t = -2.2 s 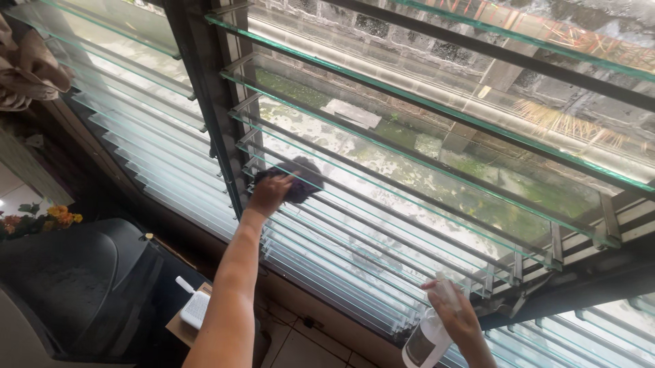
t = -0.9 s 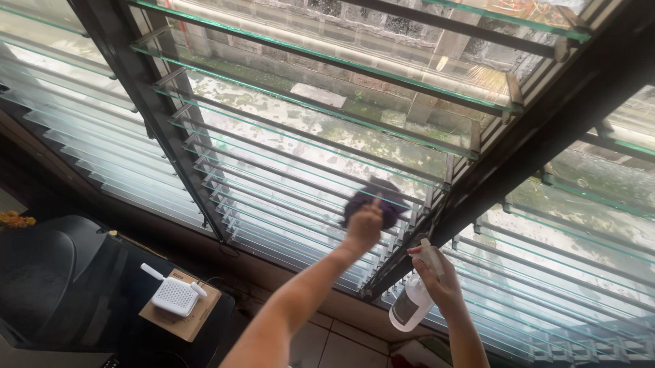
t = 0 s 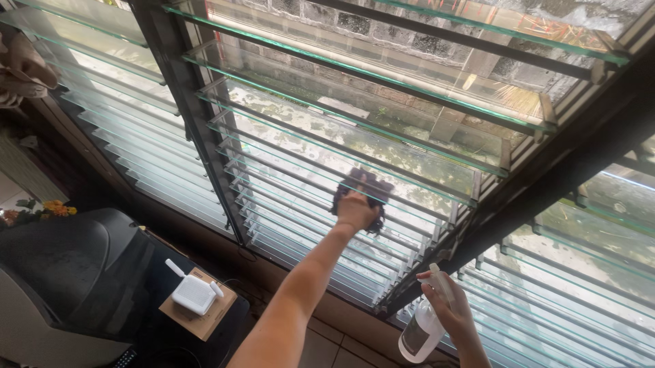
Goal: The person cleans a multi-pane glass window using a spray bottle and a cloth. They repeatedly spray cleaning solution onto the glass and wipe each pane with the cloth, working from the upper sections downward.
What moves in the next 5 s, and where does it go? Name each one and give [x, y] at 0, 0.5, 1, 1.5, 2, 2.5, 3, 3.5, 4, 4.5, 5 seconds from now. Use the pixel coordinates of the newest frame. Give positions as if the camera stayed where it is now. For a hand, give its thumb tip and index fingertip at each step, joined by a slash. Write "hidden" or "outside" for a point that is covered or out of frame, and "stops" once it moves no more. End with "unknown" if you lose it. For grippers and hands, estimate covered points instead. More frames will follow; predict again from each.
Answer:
dark purple cloth: [363, 195] [292, 168] [255, 147] [283, 157] [405, 225] [388, 249] [320, 207] [376, 223] [408, 239] [387, 232] [406, 240]
white spray bottle: [424, 325] [386, 313] [379, 307] [396, 309] [411, 320] [419, 329] [424, 337] [437, 347] [441, 343] [427, 321] [431, 326]
left hand: [377, 207]/[364, 181] [305, 173]/[292, 160] [264, 151]/[254, 130] [292, 167]/[285, 145] [413, 246]/[418, 223] [384, 268]/[391, 248] [333, 218]/[323, 198] [388, 237]/[380, 212] [421, 262]/[414, 253] [391, 250]/[389, 238] [423, 262]/[416, 241]
right hand: [424, 284]/[421, 278] [386, 276]/[384, 269] [380, 272]/[379, 266] [395, 278]/[394, 271] [409, 285]/[407, 281] [417, 281]/[412, 280] [411, 277]/[411, 283] [428, 289]/[428, 292] [426, 296]/[426, 293] [418, 282]/[418, 278] [423, 285]/[423, 282]

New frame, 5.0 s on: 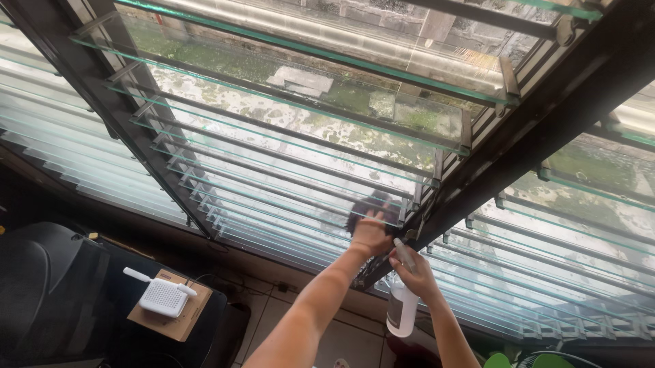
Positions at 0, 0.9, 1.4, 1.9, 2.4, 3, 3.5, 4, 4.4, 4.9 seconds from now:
dark purple cloth: [374, 213] [357, 216] [328, 202] [250, 184] [205, 163] [222, 163] [284, 183] [219, 159] [207, 164] [207, 180]
white spray bottle: [402, 300] [380, 290] [383, 287] [338, 269] [305, 234] stops
left hand: [391, 233]/[383, 212] [374, 239]/[363, 226] [340, 217]/[334, 202] [262, 189]/[255, 180] [215, 163]/[205, 147] [232, 162]/[226, 157] [300, 180]/[293, 181] [231, 154]/[218, 158] [224, 164]/[200, 157] [202, 174]/[196, 181]
right hand: [392, 259]/[392, 256] [368, 255]/[368, 251] [371, 253]/[370, 250] [321, 240]/[322, 234] [297, 208]/[296, 198] [296, 204]/[293, 197] [294, 207]/[292, 200] stops

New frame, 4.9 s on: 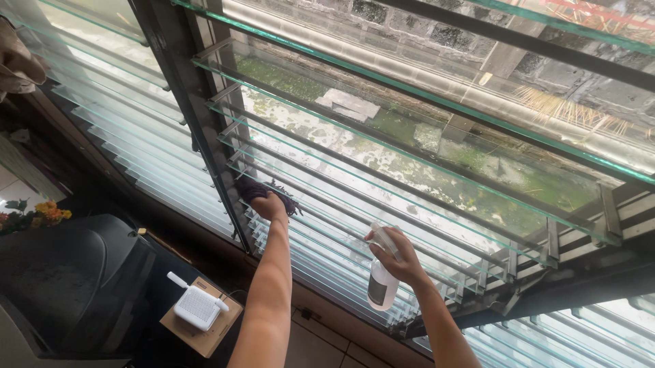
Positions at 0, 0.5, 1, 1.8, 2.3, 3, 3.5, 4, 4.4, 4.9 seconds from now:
dark purple cloth: [270, 197] [329, 226] [307, 214] [265, 187] [307, 212] [290, 191] [274, 176] [323, 205] [349, 218] [378, 233]
white spray bottle: [384, 276] [382, 277] [384, 275] [383, 269] [384, 273] [385, 273] [383, 265] [383, 269] [392, 272] [451, 313]
left hand: [267, 192]/[260, 197] [330, 223]/[327, 222] [303, 208]/[303, 210] [255, 181]/[255, 185] [318, 214]/[301, 208] [303, 195]/[291, 195] [284, 173]/[277, 159] [339, 206]/[326, 204] [368, 217]/[354, 215] [400, 229]/[384, 229]
right hand: [371, 247]/[368, 238] [372, 246]/[369, 238] [373, 247]/[370, 239] [374, 242]/[370, 233] [373, 244]/[370, 235] [376, 247]/[372, 238] [375, 240]/[371, 232] [373, 249]/[369, 240] [388, 252]/[384, 242] [456, 289]/[453, 278]

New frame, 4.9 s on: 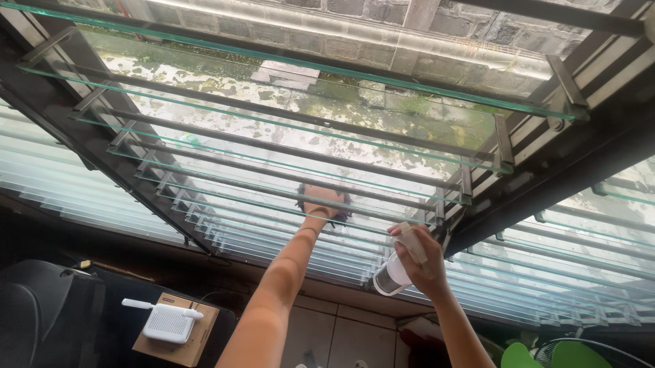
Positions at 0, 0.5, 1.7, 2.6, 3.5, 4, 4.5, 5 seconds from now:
dark purple cloth: [324, 201] [362, 211] [348, 221] [327, 215] [330, 223] [323, 213] [293, 204] [297, 206]
white spray bottle: [396, 269] [418, 280] [384, 272] [358, 259] [385, 275] [390, 280] [391, 281] [383, 283]
left hand: [345, 192]/[330, 196] [382, 201]/[367, 205] [363, 240]/[355, 226] [345, 231]/[339, 209] [321, 221]/[325, 209] [330, 213]/[318, 197] [286, 199]/[275, 192] [296, 211]/[283, 190]
right hand: [398, 243]/[393, 234] [420, 252]/[416, 244] [377, 240]/[373, 230] [358, 230]/[355, 220] [380, 247]/[376, 237] [392, 250]/[385, 241] [388, 249]/[382, 239] [378, 251]/[371, 240]

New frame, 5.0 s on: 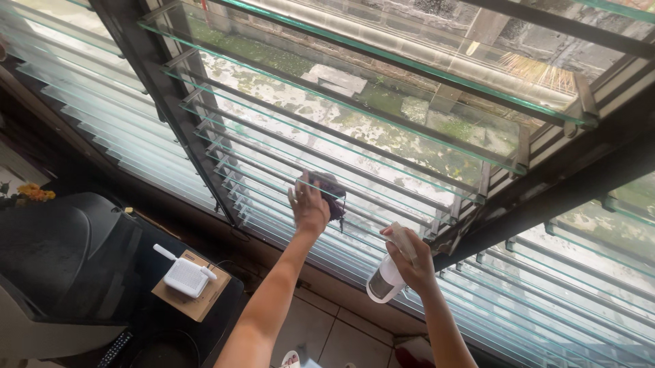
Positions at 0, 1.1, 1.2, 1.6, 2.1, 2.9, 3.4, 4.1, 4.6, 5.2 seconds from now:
dark purple cloth: [323, 196] [390, 230] [395, 230] [372, 217] [287, 181] [238, 156] [288, 178] [401, 238] [354, 247] [360, 237]
white spray bottle: [389, 273] [422, 285] [422, 284] [400, 287] [360, 274] [365, 268] [367, 285] [420, 323] [421, 333] [422, 337]
left hand: [322, 201]/[314, 180] [414, 238]/[416, 229] [424, 243]/[421, 218] [388, 223]/[387, 204] [302, 181]/[291, 164] [253, 155]/[239, 143] [303, 177]/[296, 163] [421, 247]/[423, 237] [348, 238]/[353, 241] [363, 234]/[357, 229]
right hand: [390, 243]/[385, 233] [425, 253]/[422, 245] [424, 253]/[421, 245] [401, 254]/[398, 245] [359, 244]/[356, 235] [367, 240]/[366, 231] [370, 254]/[369, 244] [420, 289]/[419, 275] [406, 279]/[407, 279] [408, 280]/[410, 279]

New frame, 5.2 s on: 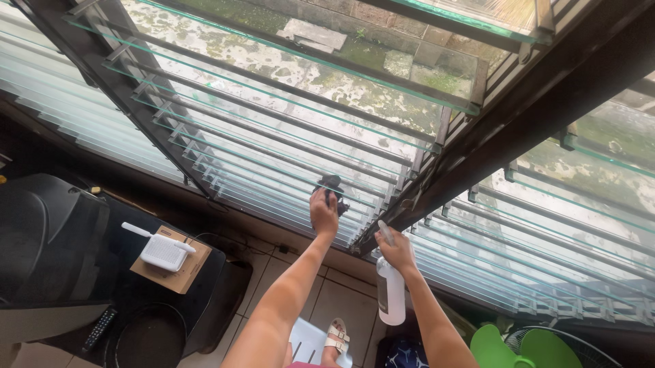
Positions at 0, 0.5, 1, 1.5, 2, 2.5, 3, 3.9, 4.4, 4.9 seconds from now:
dark purple cloth: [330, 195] [337, 196] [344, 195] [365, 204] [307, 181] [263, 161] [254, 157] [358, 206] [309, 183] [262, 166]
white spray bottle: [390, 284] [389, 288] [390, 287] [387, 285] [372, 271] [346, 262] [340, 261] [383, 283] [359, 269] [296, 234]
left hand: [332, 193]/[327, 188] [354, 193]/[344, 174] [360, 188]/[350, 169] [381, 211]/[382, 195] [320, 186]/[319, 172] [275, 166]/[270, 149] [266, 156]/[259, 140] [377, 213]/[378, 197] [328, 191]/[327, 179] [280, 172]/[278, 158]
right hand: [376, 234]/[379, 232] [376, 237]/[380, 237] [380, 245]/[382, 243] [377, 241]/[380, 239] [358, 225]/[360, 225] [325, 217]/[331, 217] [320, 216]/[324, 219] [369, 241]/[371, 239] [344, 229]/[345, 228] [276, 198]/[281, 193]

